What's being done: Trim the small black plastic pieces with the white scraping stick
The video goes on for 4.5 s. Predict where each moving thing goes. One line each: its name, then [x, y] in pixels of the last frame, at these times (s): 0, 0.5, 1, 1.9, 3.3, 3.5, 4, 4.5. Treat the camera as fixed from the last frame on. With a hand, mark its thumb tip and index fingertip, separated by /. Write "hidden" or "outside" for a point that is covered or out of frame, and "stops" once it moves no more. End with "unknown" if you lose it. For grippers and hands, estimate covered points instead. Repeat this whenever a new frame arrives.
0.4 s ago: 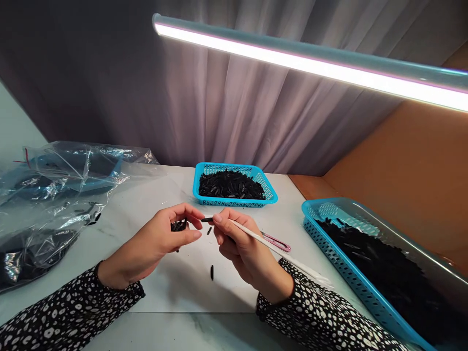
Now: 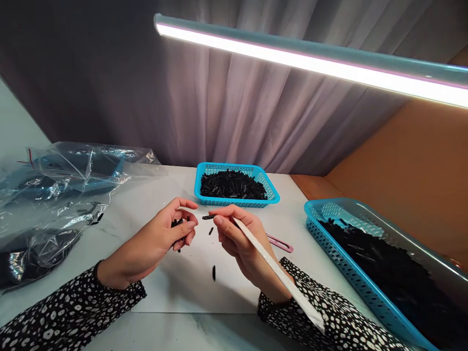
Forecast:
white scraping stick: [273, 266] [282, 239] [259, 277] [263, 271] [266, 271] [268, 274] [277, 254] [278, 244]
handful of small black plastic pieces: [179, 224] [182, 241] [181, 252] [181, 230] [181, 226] [181, 224] [178, 220] [178, 220]
left hand: [200, 218]/[200, 210] [208, 221]/[206, 212] [207, 223]/[215, 209] [206, 215]/[203, 232] [207, 221]/[198, 227] [206, 216]/[196, 223] [202, 213]/[204, 216] [204, 211]/[197, 228]
right hand: [213, 217]/[211, 217] [219, 215]/[222, 230] [200, 232]/[201, 234] [210, 217]/[214, 226] [207, 222]/[202, 224] [208, 220]/[201, 222] [216, 211]/[219, 226] [223, 205]/[223, 222]

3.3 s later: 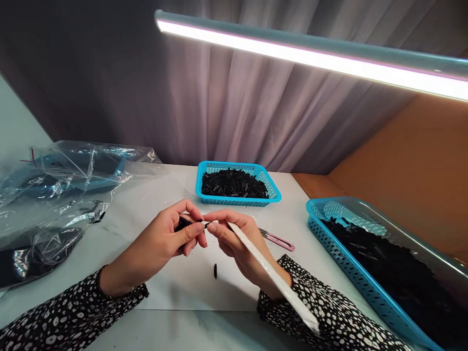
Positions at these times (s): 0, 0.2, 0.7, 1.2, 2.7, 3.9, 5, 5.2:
white scraping stick: [268, 269] [270, 272] [279, 253] [280, 243] [282, 246] [257, 286] [292, 233] [264, 257]
handful of small black plastic pieces: [183, 224] [182, 222] [180, 218] [180, 219] [183, 222] [180, 226] [186, 236] [186, 242]
left hand: [209, 219]/[200, 226] [208, 215]/[198, 221] [203, 212]/[205, 215] [205, 210]/[199, 227] [205, 215]/[200, 226] [203, 210]/[197, 228] [204, 224]/[210, 215] [205, 229]/[209, 205]
right hand: [209, 221]/[204, 222] [210, 218]/[203, 221] [218, 209]/[220, 224] [225, 203]/[224, 220] [223, 205]/[225, 221] [207, 223]/[206, 226] [229, 205]/[230, 223] [210, 216]/[208, 222]

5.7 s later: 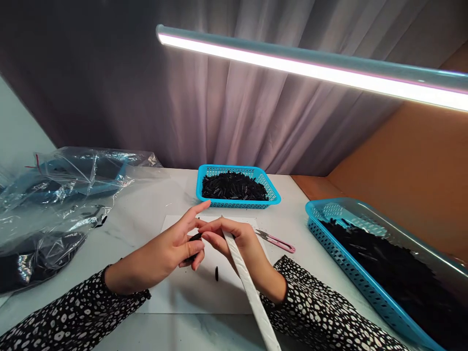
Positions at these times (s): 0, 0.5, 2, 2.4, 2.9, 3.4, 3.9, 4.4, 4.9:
white scraping stick: [252, 294] [254, 285] [284, 259] [269, 279] [278, 264] [282, 260] [246, 204] [281, 217] [282, 284]
handful of small black plastic pieces: [191, 249] [190, 231] [181, 225] [182, 227] [185, 225] [182, 232] [183, 225] [176, 224] [174, 230]
left hand: [209, 238]/[210, 203] [211, 233]/[216, 228] [207, 222]/[199, 224] [210, 228]/[200, 228] [200, 228]/[203, 225] [200, 209]/[201, 231] [207, 218]/[197, 233] [196, 214]/[188, 229] [196, 222]/[189, 238]
right hand: [202, 233]/[199, 237] [214, 221]/[213, 227] [224, 209]/[223, 222] [211, 224]/[209, 222] [218, 212]/[224, 227] [219, 213]/[225, 228] [223, 177]/[226, 189] [232, 181]/[216, 177] [209, 234]/[213, 242]

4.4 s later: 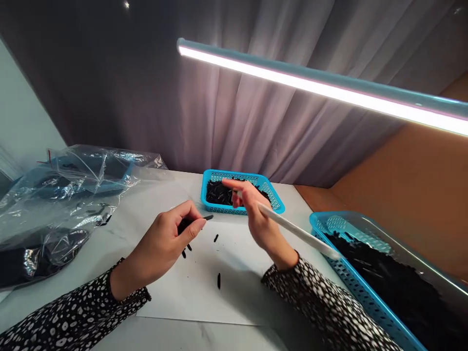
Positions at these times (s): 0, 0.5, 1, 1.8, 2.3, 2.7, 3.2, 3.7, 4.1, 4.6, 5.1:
white scraping stick: [290, 226] [292, 293] [264, 294] [255, 285] [265, 284] [277, 241] [252, 284] [249, 283] [266, 272] [276, 254] [252, 288]
handful of small black plastic pieces: [184, 226] [184, 232] [187, 235] [188, 234] [189, 233] [191, 236] [195, 237] [193, 229] [189, 226] [186, 226] [185, 227]
left hand: [204, 217]/[195, 232] [206, 226]/[198, 241] [209, 227]/[203, 241] [210, 225]/[202, 240] [213, 225]/[202, 239] [207, 218]/[211, 221] [213, 227]/[210, 200] [209, 221]/[209, 216] [203, 214]/[202, 220] [208, 212]/[205, 225] [212, 217]/[200, 234]
right hand: [241, 187]/[225, 182] [219, 238]/[223, 247] [220, 239]/[217, 249] [228, 222]/[219, 219] [220, 222]/[216, 220] [227, 208]/[227, 214] [210, 228]/[206, 227] [213, 225]/[210, 222] [220, 216]/[215, 215] [223, 212]/[219, 221] [207, 230]/[207, 230]

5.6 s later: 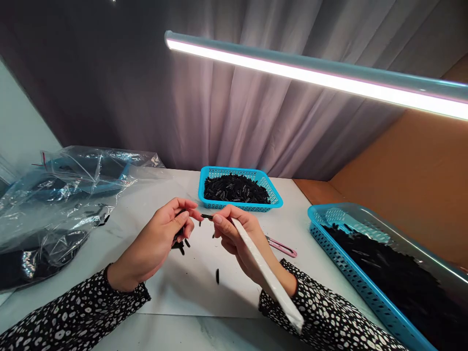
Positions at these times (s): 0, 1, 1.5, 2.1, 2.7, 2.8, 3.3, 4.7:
white scraping stick: [263, 268] [291, 239] [263, 278] [279, 253] [269, 277] [267, 277] [277, 270] [287, 262]
handful of small black plastic pieces: [179, 226] [180, 225] [177, 232] [182, 239] [180, 229] [180, 229] [177, 228] [198, 243]
left hand: [193, 211]/[197, 211] [206, 214]/[199, 224] [197, 212]/[199, 217] [201, 215]/[200, 220] [207, 220]/[201, 229] [204, 221]/[202, 228] [183, 220]/[185, 209] [207, 231]/[205, 242]
right hand: [213, 213]/[220, 230] [222, 210]/[222, 224] [209, 217]/[209, 222] [217, 211]/[223, 226] [210, 219]/[207, 222] [210, 218]/[208, 220] [215, 213]/[212, 218] [219, 213]/[224, 234]

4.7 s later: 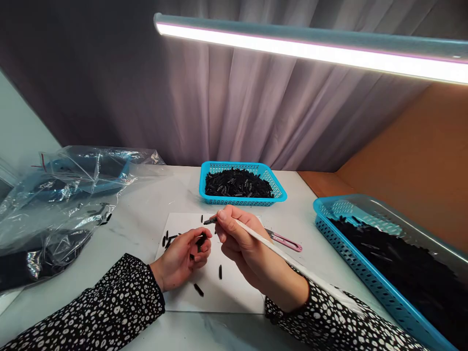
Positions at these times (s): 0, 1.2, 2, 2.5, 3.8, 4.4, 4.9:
white scraping stick: [291, 261] [258, 246] [255, 191] [271, 276] [254, 293] [273, 256] [241, 282]
left hand: [208, 228]/[207, 239] [217, 232]/[208, 241] [209, 228]/[204, 240] [211, 232]/[204, 243] [214, 235]/[205, 248] [214, 234]/[204, 247] [218, 237]/[210, 249]
right hand: [217, 211]/[224, 232] [215, 223]/[218, 235] [244, 173]/[248, 179] [231, 227]/[222, 218] [221, 245]/[217, 254] [234, 223]/[234, 227] [215, 236]/[217, 242]

